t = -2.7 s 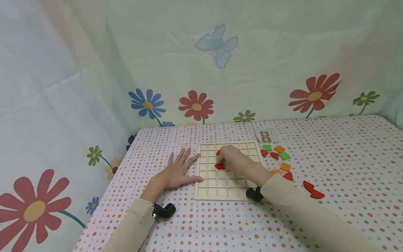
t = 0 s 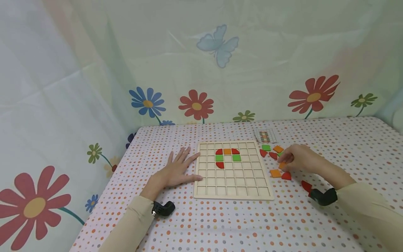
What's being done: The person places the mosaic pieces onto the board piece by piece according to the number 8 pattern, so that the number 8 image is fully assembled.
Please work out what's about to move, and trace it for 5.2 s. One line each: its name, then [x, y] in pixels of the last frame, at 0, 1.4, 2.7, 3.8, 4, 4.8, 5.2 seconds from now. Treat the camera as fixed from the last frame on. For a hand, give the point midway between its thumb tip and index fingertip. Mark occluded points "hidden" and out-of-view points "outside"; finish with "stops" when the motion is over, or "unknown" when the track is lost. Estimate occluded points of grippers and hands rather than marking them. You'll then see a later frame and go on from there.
orange square mosaic piece: [283, 165] [239, 162] [228, 166] stops
right hand: [290, 168] [246, 161] [235, 163] [269, 171] [285, 173] [296, 178] [298, 179]

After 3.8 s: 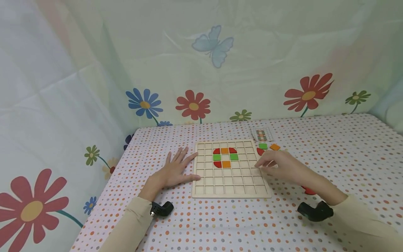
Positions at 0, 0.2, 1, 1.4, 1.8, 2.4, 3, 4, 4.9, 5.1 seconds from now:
red quarter-circle mosaic piece: [283, 173] [283, 173] [284, 173] [287, 173] [276, 170] [238, 163] [234, 164] stops
right hand: [266, 170] [282, 171] [292, 175] [295, 176] [283, 169] [246, 162] [243, 162] [239, 165] [265, 172] [275, 173]

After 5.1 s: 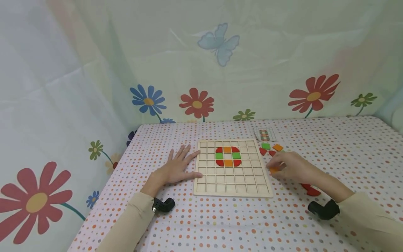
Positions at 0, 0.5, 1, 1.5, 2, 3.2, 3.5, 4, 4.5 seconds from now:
orange square mosaic piece: [275, 170] [273, 170] [274, 171] [273, 172] [237, 166] [229, 172] stops
right hand: [278, 173] [281, 172] [281, 172] [281, 173] [245, 167] [234, 171] [236, 170] [257, 178] [308, 185]

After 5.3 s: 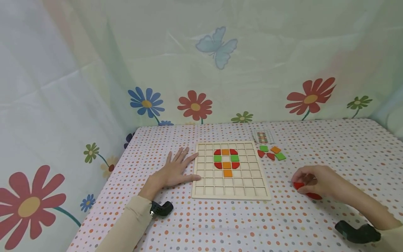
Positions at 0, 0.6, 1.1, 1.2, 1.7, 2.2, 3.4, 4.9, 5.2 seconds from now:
red quarter-circle mosaic piece: [298, 185] [254, 176] [222, 171] [220, 171] stops
red quarter-circle mosaic piece: [314, 196] [314, 196] [314, 196] [314, 196] [314, 196] [314, 196] [314, 196] [314, 197] [302, 188]
right hand: [304, 187] [260, 180] [231, 172] [228, 171] [226, 172] [226, 173] [297, 201] [319, 198] [306, 191]

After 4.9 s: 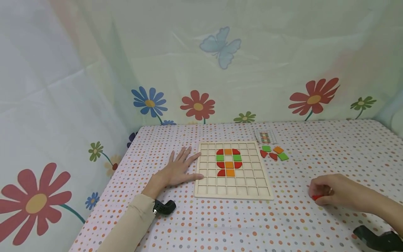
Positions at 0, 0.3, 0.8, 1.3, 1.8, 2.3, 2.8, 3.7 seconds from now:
red quarter-circle mosaic piece: [317, 197] [305, 188] [270, 169] [251, 167] [240, 169] [238, 171] stops
right hand: [322, 198] [309, 191] [275, 175] [255, 172] [245, 169] stops

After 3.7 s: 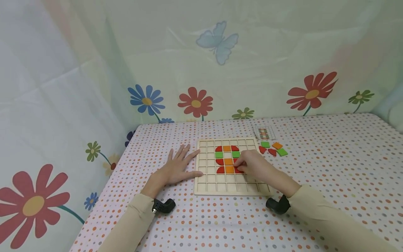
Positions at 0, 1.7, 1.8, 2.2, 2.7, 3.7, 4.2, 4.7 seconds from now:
green square mosaic piece: [282, 152] [280, 151] [279, 151] [279, 151] [279, 151] [251, 173] [240, 178] [240, 179]
right hand: [245, 169] [288, 152] [288, 152] unknown

